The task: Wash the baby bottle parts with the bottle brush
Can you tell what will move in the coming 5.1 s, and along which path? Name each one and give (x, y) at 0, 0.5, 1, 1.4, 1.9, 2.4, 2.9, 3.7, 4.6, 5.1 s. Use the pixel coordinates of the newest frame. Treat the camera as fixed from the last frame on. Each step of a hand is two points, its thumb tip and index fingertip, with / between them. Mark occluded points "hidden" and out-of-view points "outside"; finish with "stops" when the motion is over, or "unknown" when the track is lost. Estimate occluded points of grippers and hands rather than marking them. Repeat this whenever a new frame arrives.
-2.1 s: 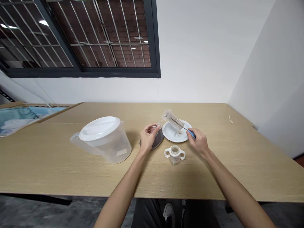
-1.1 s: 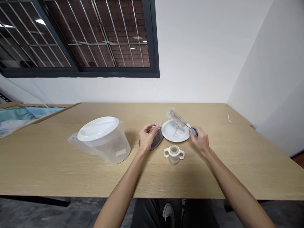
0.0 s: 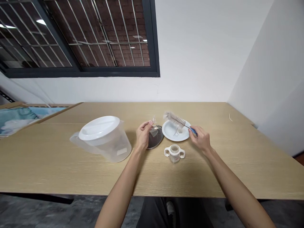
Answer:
bottle brush with blue handle: (181, 123) (186, 117) (195, 113) (201, 112) (201, 112) (179, 124) (178, 126) (179, 123) stops
clear silicone nipple: (153, 123) (153, 132) (156, 129) (156, 129) (156, 129) hidden hidden hidden hidden hidden
white bottle collar ring: (180, 130) (180, 130) (180, 130) (180, 130) (183, 125) (162, 122) (161, 125) (158, 123) stops
left hand: (152, 122)/(151, 121) (153, 134)/(151, 131) (154, 125)/(152, 131) (179, 132)/(183, 127) (184, 131)/(185, 124) (165, 128)/(161, 122) (164, 131)/(161, 123) (161, 127)/(156, 121) (157, 125)/(155, 122) (161, 129)/(157, 119)
right hand: (190, 131)/(190, 128) (195, 127)/(196, 126) (202, 124)/(202, 123) (206, 122)/(205, 122) (206, 122)/(205, 122) (189, 131)/(188, 131) (186, 132)/(186, 133) (187, 132)/(187, 131) stops

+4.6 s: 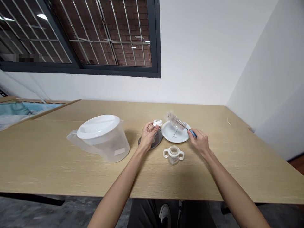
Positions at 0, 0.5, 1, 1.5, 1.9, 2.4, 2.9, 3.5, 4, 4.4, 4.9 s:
white bottle collar ring: (158, 123) (159, 125) (162, 127) (162, 127) (162, 126) (161, 126) (162, 127) (159, 125) (159, 125) (158, 124) (157, 123)
left hand: (158, 126)/(155, 122) (161, 130)/(157, 120) (163, 133)/(157, 122) (163, 132)/(157, 123) (163, 131)/(157, 123) (163, 131)/(156, 123) (163, 131)/(156, 123) (161, 130)/(156, 122) (162, 130)/(156, 123) (160, 128)/(155, 124) (155, 124)/(156, 124)

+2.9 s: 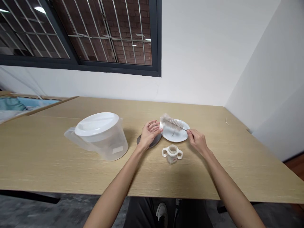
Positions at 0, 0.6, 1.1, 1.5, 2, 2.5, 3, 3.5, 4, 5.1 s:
white bottle collar ring: (161, 125) (158, 123) (158, 124) (158, 123) (156, 121) (158, 122) (159, 122) (160, 123) (159, 123) (159, 125)
left hand: (162, 130)/(155, 122) (161, 129)/(156, 121) (161, 129)/(156, 122) (160, 127)/(154, 123) (155, 122)/(155, 123) (157, 124)/(155, 122) (159, 126)/(155, 124) (160, 127)/(157, 120) (160, 128)/(157, 121) (161, 129)/(155, 122)

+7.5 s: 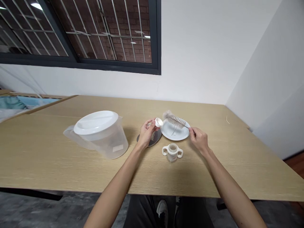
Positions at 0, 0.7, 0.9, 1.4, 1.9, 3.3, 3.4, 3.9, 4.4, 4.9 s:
bottle brush with blue handle: (179, 122) (176, 124) (180, 121) (182, 121) (180, 121) (182, 120) (182, 120) (185, 118) (197, 114) (199, 114)
white bottle collar ring: (159, 122) (160, 124) (161, 124) (161, 123) (160, 123) (157, 132) (157, 132) (158, 133) (161, 134) (161, 134)
left hand: (155, 121)/(156, 119) (158, 124)/(157, 119) (159, 125)/(156, 119) (161, 128)/(156, 119) (161, 129)/(156, 121) (159, 134)/(158, 129) (159, 135)/(158, 130) (159, 135)/(159, 133) (159, 125)/(157, 129) (175, 124)/(171, 127)
right hand: (190, 130)/(189, 132) (190, 131)/(187, 131) (191, 130)/(189, 131) (192, 130)/(191, 131) (192, 130)/(190, 131) (193, 128)/(193, 132) (193, 129)/(193, 132) (196, 127)/(195, 132) (204, 124)/(201, 127) (205, 124)/(202, 126)

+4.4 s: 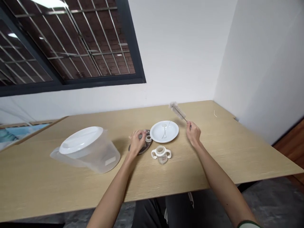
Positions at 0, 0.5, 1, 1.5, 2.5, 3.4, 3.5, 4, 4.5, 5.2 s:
bottle brush with blue handle: (181, 115) (183, 114) (185, 124) (186, 128) hidden (183, 128) stops
thin wire straw brush: (166, 129) (166, 129) (166, 129) (166, 129) (176, 126) (179, 125) (179, 125) (179, 122) (158, 112) (155, 118)
clear straw with round disc: (162, 133) (162, 133) (162, 133) (165, 133) (170, 132) (146, 120) (145, 121) (141, 125) (145, 127) (144, 129)
left hand: (146, 131)/(146, 135) (163, 127)/(160, 131) (166, 127)/(163, 131) unknown
right hand: (188, 123)/(187, 126) (190, 122)/(188, 125) (189, 127)/(190, 128) (187, 130)/(190, 130) (183, 122)/(181, 122) (189, 119)/(188, 121) (189, 120)/(188, 121) (187, 118)/(187, 118) (163, 99)/(164, 100) (158, 102)/(159, 103)

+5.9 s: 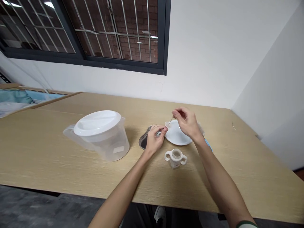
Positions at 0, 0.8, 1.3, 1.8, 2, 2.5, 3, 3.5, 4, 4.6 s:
thin wire straw brush: (170, 123) (189, 111) (179, 116) (165, 126) (172, 121) (187, 114) (173, 120) (167, 125) (180, 119) (189, 114)
right hand: (173, 112)/(173, 114) (222, 93)/(217, 97) (197, 101)/(194, 104) (166, 117)/(166, 120) (179, 108)/(176, 111) (215, 97)/(210, 100) (184, 107)/(182, 109) (167, 116)/(168, 119) (192, 103)/(187, 107) (209, 97)/(203, 101)

